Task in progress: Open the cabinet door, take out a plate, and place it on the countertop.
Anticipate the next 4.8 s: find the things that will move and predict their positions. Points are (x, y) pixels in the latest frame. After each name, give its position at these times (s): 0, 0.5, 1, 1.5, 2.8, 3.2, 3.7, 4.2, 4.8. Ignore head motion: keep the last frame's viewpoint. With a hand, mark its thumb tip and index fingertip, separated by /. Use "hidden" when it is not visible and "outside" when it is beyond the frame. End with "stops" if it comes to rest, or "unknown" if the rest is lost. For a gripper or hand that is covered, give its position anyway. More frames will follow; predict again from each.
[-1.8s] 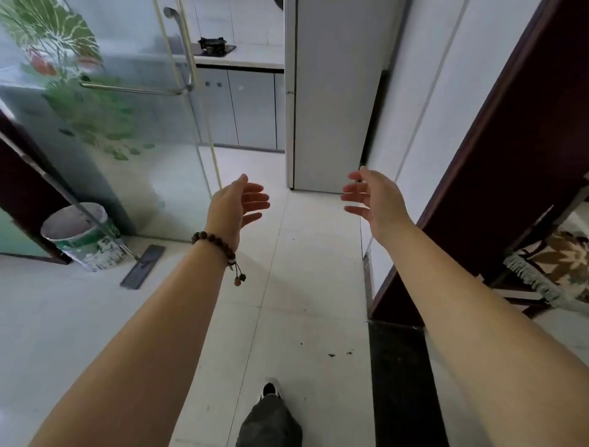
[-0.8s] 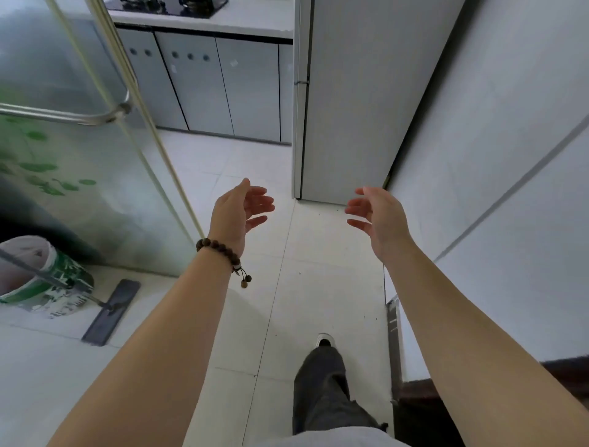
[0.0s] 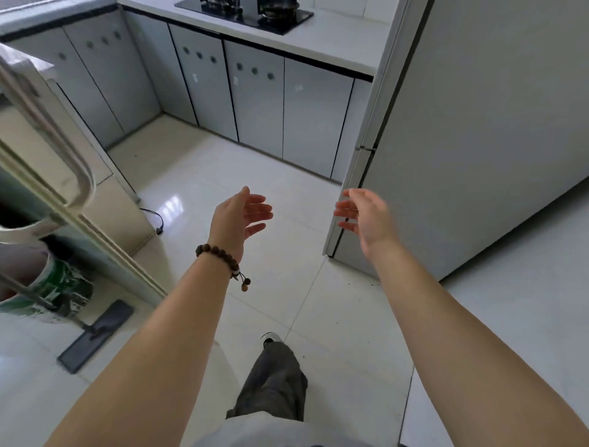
left hand: (247, 191)/(264, 201) (221, 103)/(235, 111) (201, 60)/(213, 68) (183, 37)/(194, 42) outside outside outside/(24, 0) (2, 17)/(8, 17) (21, 48)/(15, 47)
right hand: (349, 193)/(341, 196) (296, 92)/(289, 96) (257, 47)/(253, 51) (228, 28)/(225, 30) outside outside outside outside outside

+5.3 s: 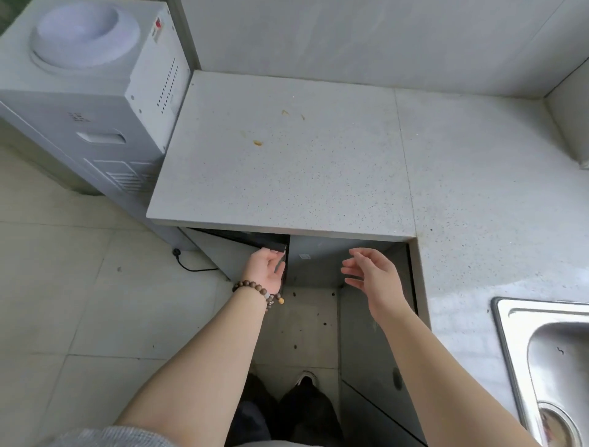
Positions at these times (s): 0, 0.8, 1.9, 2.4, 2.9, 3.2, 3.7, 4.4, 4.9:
gray cabinet door with black frame: (230, 256) (199, 291) (175, 290) stops
gray cabinet door with black frame: (322, 261) (322, 261) (339, 255) (333, 255) (337, 269) (346, 284) (367, 299) (375, 291) (375, 291)
left hand: (279, 259)/(281, 248) (166, 339)/(174, 323) (185, 269)/(200, 266) (180, 275)/(197, 273) (230, 275)/(245, 276) (266, 282)/(279, 285) (313, 297)/(323, 304) (280, 281)/(293, 285) (222, 267)/(230, 265)
right hand: (357, 255)/(350, 253) (262, 282)/(256, 284) (294, 244)/(289, 241) (295, 249)/(298, 234) (312, 300)/(310, 280) (334, 331)/(329, 316) (392, 366)/(390, 355) (372, 328)/(368, 314) (298, 274)/(291, 264)

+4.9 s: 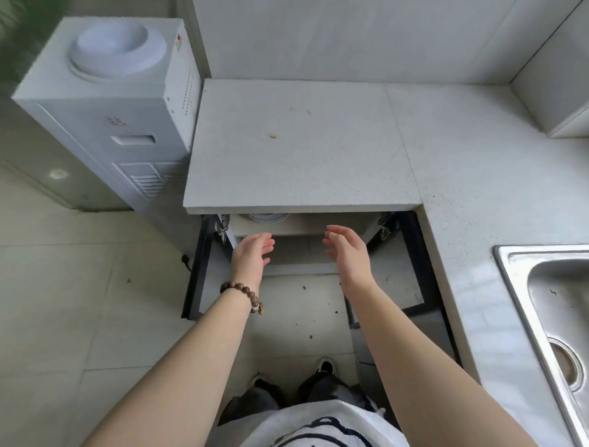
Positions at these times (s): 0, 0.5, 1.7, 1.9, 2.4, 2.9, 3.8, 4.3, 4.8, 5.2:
white plate with pink flowers: (267, 216) (267, 216) (267, 216) (268, 210) (270, 209) (278, 230) (289, 244) (198, 260) outside outside
left hand: (264, 238)/(270, 236) (252, 239)/(257, 234) (256, 221)/(252, 215) (258, 211)/(246, 205) (258, 213)/(249, 204) (264, 234)/(253, 221) (262, 282)/(249, 254) (184, 308)/(164, 277) outside outside
right hand: (332, 235)/(326, 228) (320, 230)/(312, 227) (293, 213)/(291, 209) (287, 202)/(288, 196) (284, 204)/(289, 195) (297, 220)/(301, 216) (322, 250)/(317, 233) (247, 241)/(233, 227) (105, 330)/(65, 337) outside

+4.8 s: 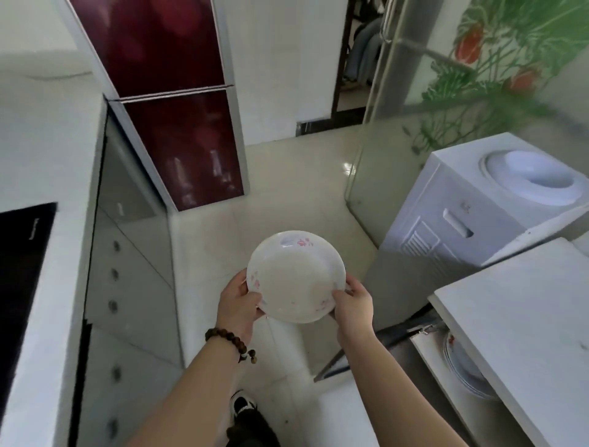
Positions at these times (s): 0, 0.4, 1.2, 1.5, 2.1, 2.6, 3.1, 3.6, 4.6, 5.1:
white plate with pink flowers: (296, 277) (212, 225) (191, 154) (192, 121) (148, 113) (59, 99) outside outside outside outside
left hand: (260, 302)/(265, 268) (184, 255)/(185, 225) (173, 180)/(170, 159) (176, 148)/(171, 129) (139, 138)/(129, 129) (56, 125)/(37, 112) (6, 150)/outside outside outside outside
right hand: (335, 299)/(326, 280) (248, 236)/(244, 221) (219, 161)/(214, 151) (219, 128)/(210, 114) (173, 114)/(167, 113) (89, 100)/(76, 91) (25, 121)/(16, 123) outside outside outside

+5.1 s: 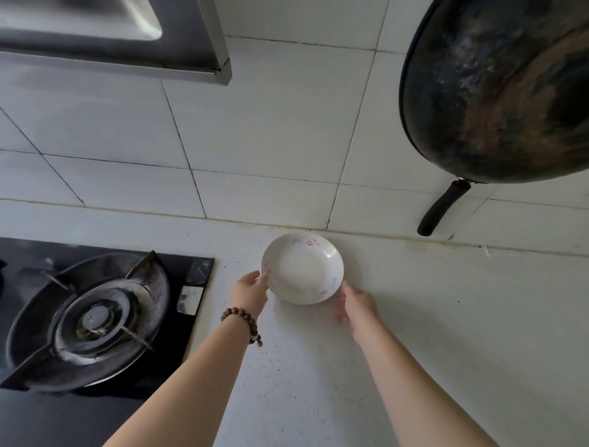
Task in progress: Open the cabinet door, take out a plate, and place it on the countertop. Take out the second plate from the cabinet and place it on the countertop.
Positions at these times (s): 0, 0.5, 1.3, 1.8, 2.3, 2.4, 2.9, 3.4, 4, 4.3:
left hand: (266, 271)/(258, 273) (233, 324)/(250, 328) outside outside unknown
right hand: (342, 283)/(334, 294) (341, 320)/(326, 330) (114, 436)/outside outside outside outside outside outside unknown

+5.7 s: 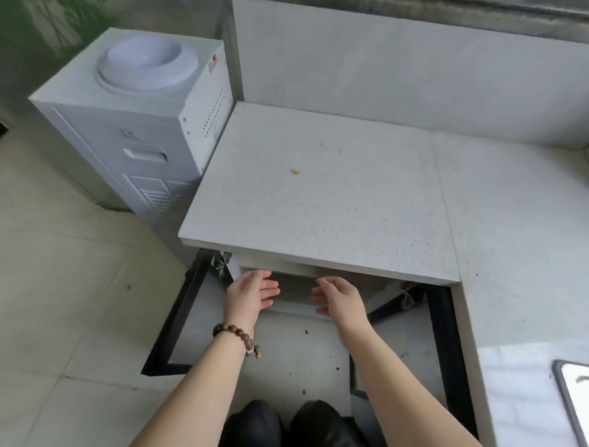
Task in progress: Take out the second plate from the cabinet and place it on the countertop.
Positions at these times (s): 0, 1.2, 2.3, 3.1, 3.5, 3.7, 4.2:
white plate with orange motifs: hidden (280, 236) (287, 254) (281, 313) (269, 322) (238, 322) outside
left hand: (261, 275)/(270, 274) (264, 244)/(255, 239) (269, 262)/(262, 246) (255, 323)/(250, 302) (231, 345)/(227, 317) (198, 353)/(189, 317) outside
right hand: (323, 282)/(315, 283) (304, 244)/(308, 237) (310, 259)/(315, 247) (313, 315)/(314, 306) (312, 318)/(308, 302) (286, 306)/(278, 295) (73, 400)/(36, 415)

